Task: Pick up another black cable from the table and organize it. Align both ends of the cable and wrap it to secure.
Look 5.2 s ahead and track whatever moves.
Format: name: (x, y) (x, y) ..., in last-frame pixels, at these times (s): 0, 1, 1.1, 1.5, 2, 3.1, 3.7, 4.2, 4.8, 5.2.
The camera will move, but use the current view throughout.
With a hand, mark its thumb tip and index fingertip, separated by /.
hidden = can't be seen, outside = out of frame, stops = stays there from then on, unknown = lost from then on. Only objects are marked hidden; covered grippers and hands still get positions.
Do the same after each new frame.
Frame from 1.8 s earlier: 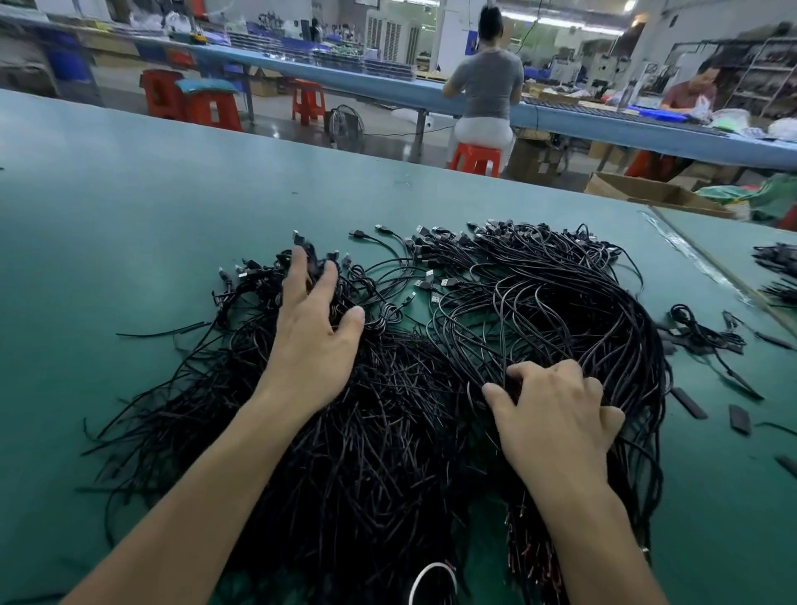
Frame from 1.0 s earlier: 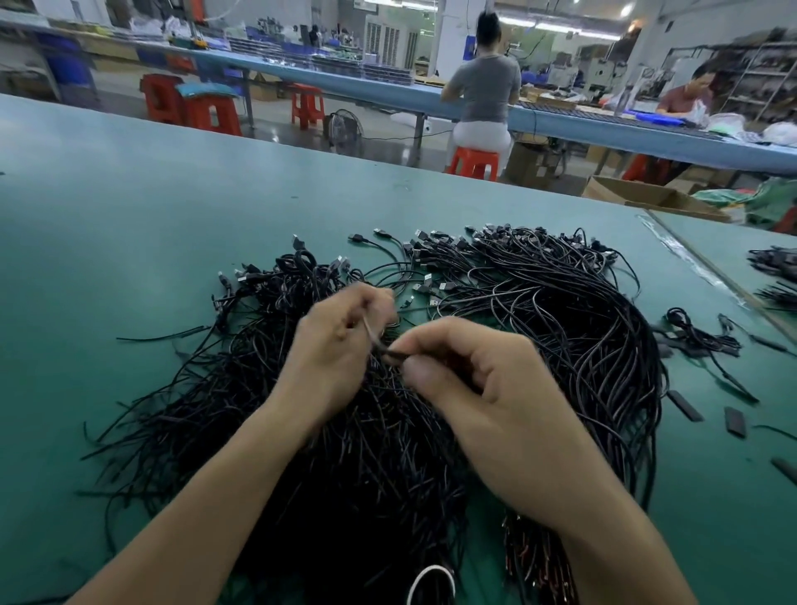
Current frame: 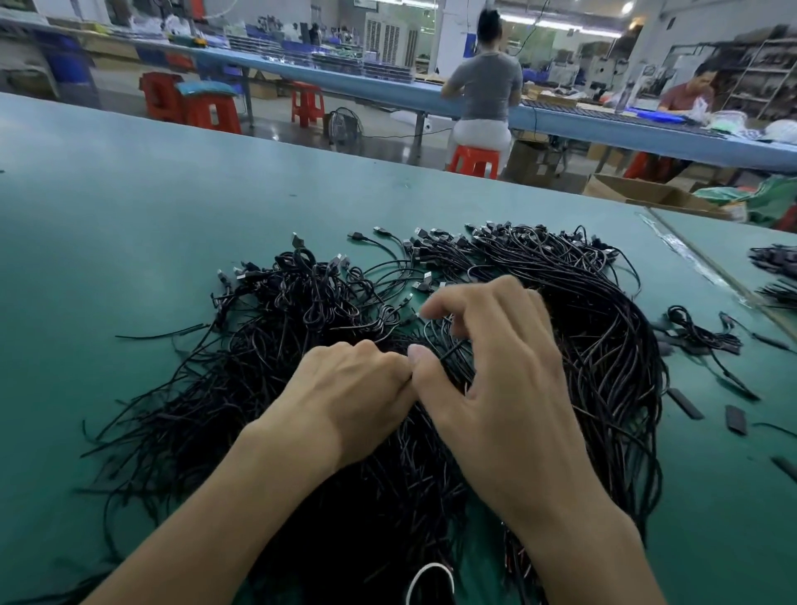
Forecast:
black USB cable: (412, 364) (442, 346) (445, 342) (451, 335) (393, 366) (390, 331) (419, 342) (425, 368) (433, 387) (423, 396)
left hand: (417, 368)/(398, 378) (446, 338)/(417, 369) (444, 326)/(410, 360) (465, 348)/(438, 436) (377, 248)/(422, 273) (382, 254)/(427, 264) (413, 269)/(359, 326) (442, 310)/(449, 370) (461, 318)/(410, 397) (452, 318)/(486, 383)
right hand: (415, 347)/(419, 314) (447, 352)/(421, 345) (452, 346)/(436, 353) (478, 313)/(473, 343) (410, 368)/(406, 398) (409, 373)/(398, 398) (452, 320)/(443, 356) (420, 378)/(423, 404) (447, 347)/(461, 357) (438, 335)/(456, 343)

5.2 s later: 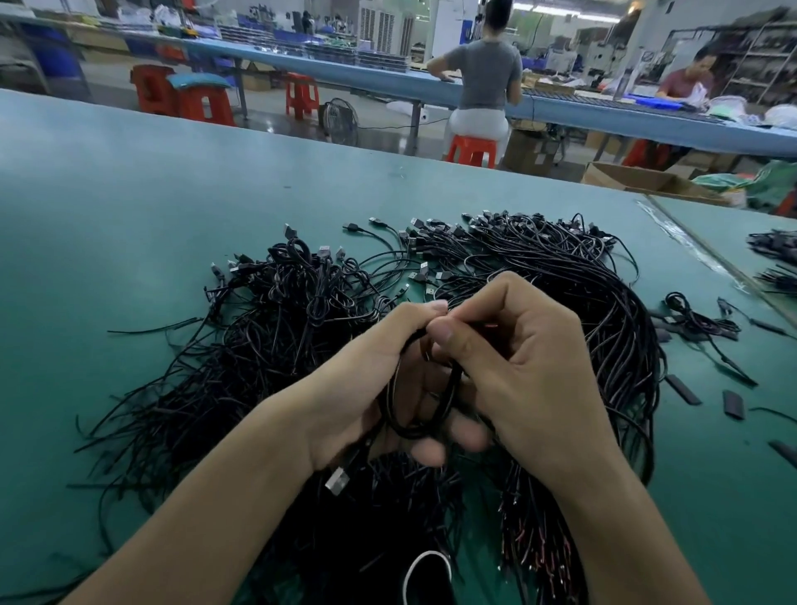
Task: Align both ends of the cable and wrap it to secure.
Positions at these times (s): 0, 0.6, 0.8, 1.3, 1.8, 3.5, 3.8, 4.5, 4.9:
black USB cable: (417, 387) (372, 320) (371, 312) (365, 318) (428, 348) (423, 401) (422, 397) (395, 314) (446, 300)
black twist tie: hidden hidden hidden (447, 398) (436, 338) hidden hidden (403, 308) (414, 312)
left hand: (447, 307)/(482, 372) (381, 262)/(378, 341) (370, 249)/(385, 333) (356, 258)/(380, 347) (438, 296)/(431, 323) (457, 471)/(435, 448) (439, 429)/(435, 418) (375, 230)/(418, 273) (470, 319)/(454, 250)
right hand: (432, 324)/(451, 332) (431, 382)/(445, 388) (413, 413)/(433, 409) (441, 387)/(444, 397) (437, 319)/(434, 326) (402, 384)/(403, 365) (402, 370)/(410, 377) (400, 308)/(389, 339) (463, 302)/(441, 318)

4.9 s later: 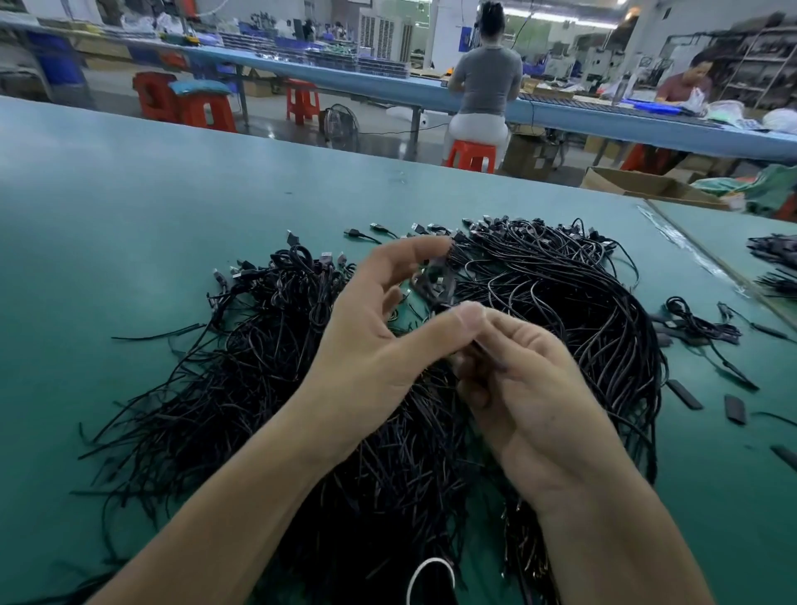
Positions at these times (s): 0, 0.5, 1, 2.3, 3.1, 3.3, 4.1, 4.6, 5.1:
black USB cable: (448, 306) (421, 327) (473, 319) (461, 326) (306, 281) (306, 278) hidden hidden hidden
black USB cable: hidden hidden hidden hidden (495, 359) (468, 358) (402, 325) (452, 355) (419, 327)
black twist tie: (417, 318) (428, 323) (470, 320) (461, 326) hidden hidden hidden hidden hidden
left hand: (472, 325)/(456, 257) (434, 310)/(434, 298) (478, 341)/(470, 316) (472, 353)/(447, 329) (335, 295)/(284, 268) (338, 291)/(296, 246) (318, 217)/(293, 292) (419, 360)/(379, 378) (438, 322)/(377, 339)
right hand: (465, 308)/(444, 324) (424, 329)/(420, 352) (470, 310)/(460, 328) (462, 321)/(455, 345) (502, 356)/(492, 360) (471, 348)/(467, 379) (517, 354)/(514, 391) (505, 328)/(477, 269) (457, 323)/(445, 325)

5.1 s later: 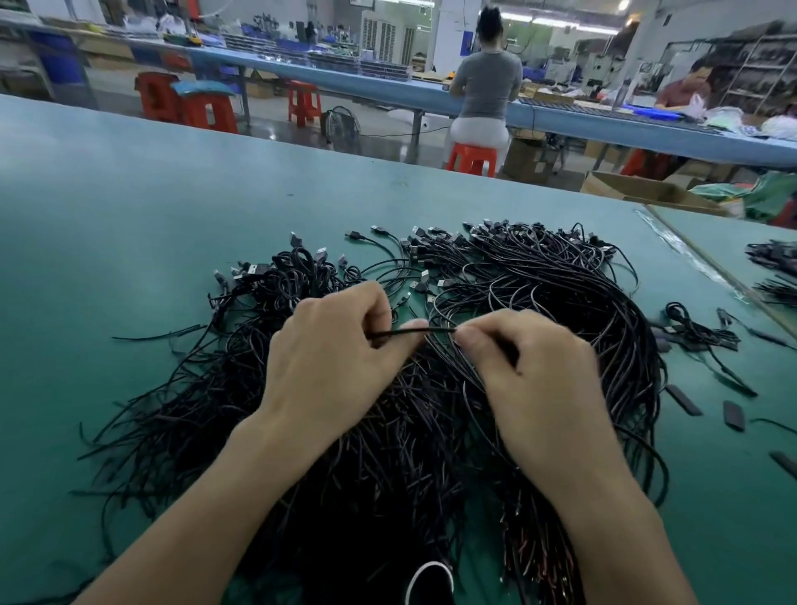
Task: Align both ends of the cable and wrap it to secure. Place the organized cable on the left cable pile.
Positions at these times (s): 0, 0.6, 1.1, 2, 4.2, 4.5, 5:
black USB cable: (421, 331) (447, 345) (416, 350) (432, 374) (430, 379) (382, 325) (387, 324)
left hand: (439, 326)/(379, 342) (447, 261)/(427, 350) (421, 308)/(453, 344) (448, 324)/(459, 407) (444, 298)/(470, 380) (382, 274)/(382, 346) (390, 284)/(391, 358)
right hand: (459, 327)/(446, 329) (467, 333)/(462, 354) (421, 363)/(425, 387) (433, 345)/(442, 377) (444, 332)/(447, 334) (434, 396)/(453, 410) (459, 394)/(459, 410)

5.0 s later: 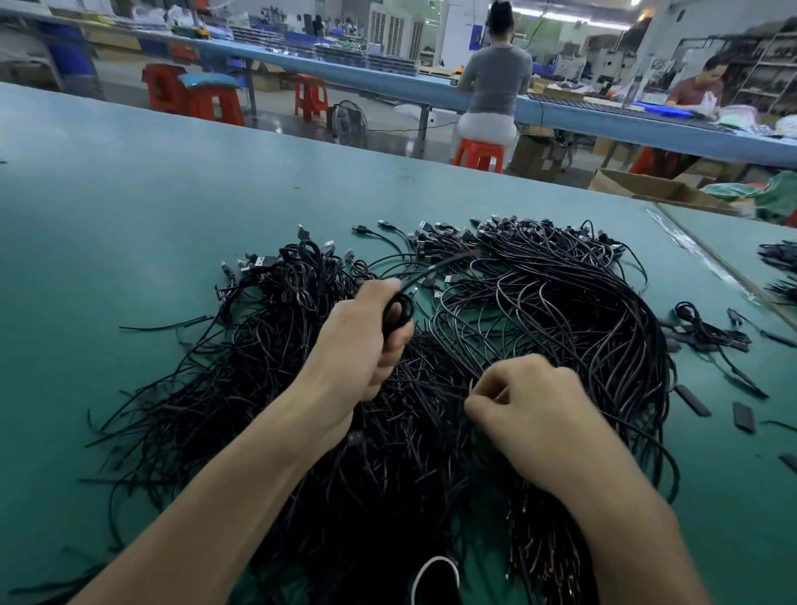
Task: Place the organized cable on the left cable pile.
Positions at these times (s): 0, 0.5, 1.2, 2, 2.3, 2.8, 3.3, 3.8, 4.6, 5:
black USB cable: (395, 318) (432, 330) (422, 378) (435, 410) (432, 379) (425, 305) (473, 299) (443, 323) (462, 311) (430, 331)
black twist tie: (468, 402) (397, 321) (407, 347) hidden hidden (435, 308) (479, 308) (454, 326) (464, 325) (469, 326)
left hand: (399, 277)/(399, 353) (429, 272)/(468, 317) (437, 358)/(410, 388) (467, 472)/(455, 450) (458, 421)/(467, 403) (399, 245)/(469, 281) (490, 331)/(450, 250) (442, 325)/(454, 304) (474, 333)/(428, 327) (415, 333)/(456, 300)
right hand: (466, 390)/(466, 406) (435, 359)/(421, 366) (414, 370)/(422, 382) (414, 385)/(422, 376) (435, 355)/(432, 369) (439, 305)/(427, 334) (481, 300)/(467, 326) (452, 330)/(443, 337) (466, 318)/(460, 337) (430, 341)/(423, 350)

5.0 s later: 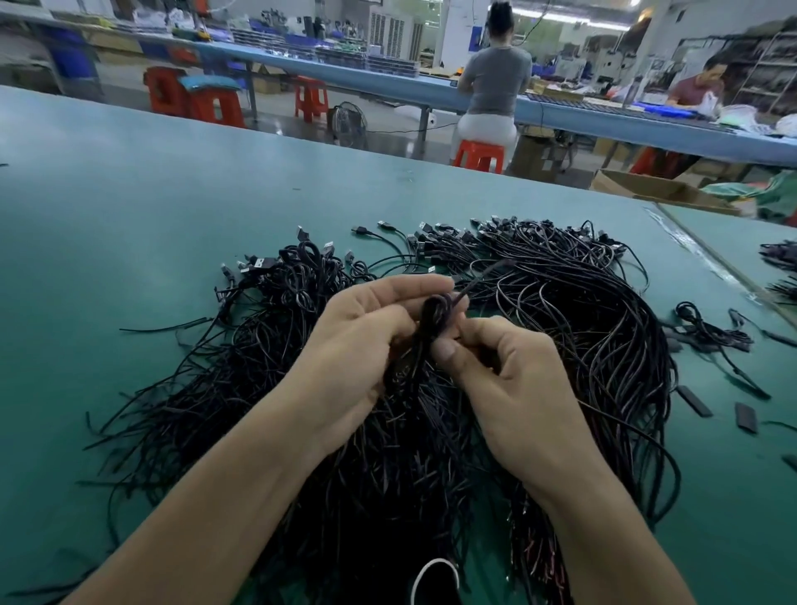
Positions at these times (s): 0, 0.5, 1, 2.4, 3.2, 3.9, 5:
black USB cable: (430, 331) (471, 333) (288, 282) (278, 279) hidden hidden hidden
black USB cable: hidden hidden hidden (439, 297) (433, 308) (429, 370) (390, 345)
left hand: (415, 333)/(456, 300) (477, 352)/(459, 350) (314, 282)/(297, 291) (405, 283)/(374, 328) (444, 300)/(385, 325) (421, 238)/(411, 315) (378, 243)/(439, 265)
right hand: (430, 341)/(423, 350) (480, 317)/(471, 342) (514, 371)/(514, 343) (551, 377)/(533, 354) (486, 309)/(465, 334) (432, 361)/(432, 387) (407, 362)/(412, 412)

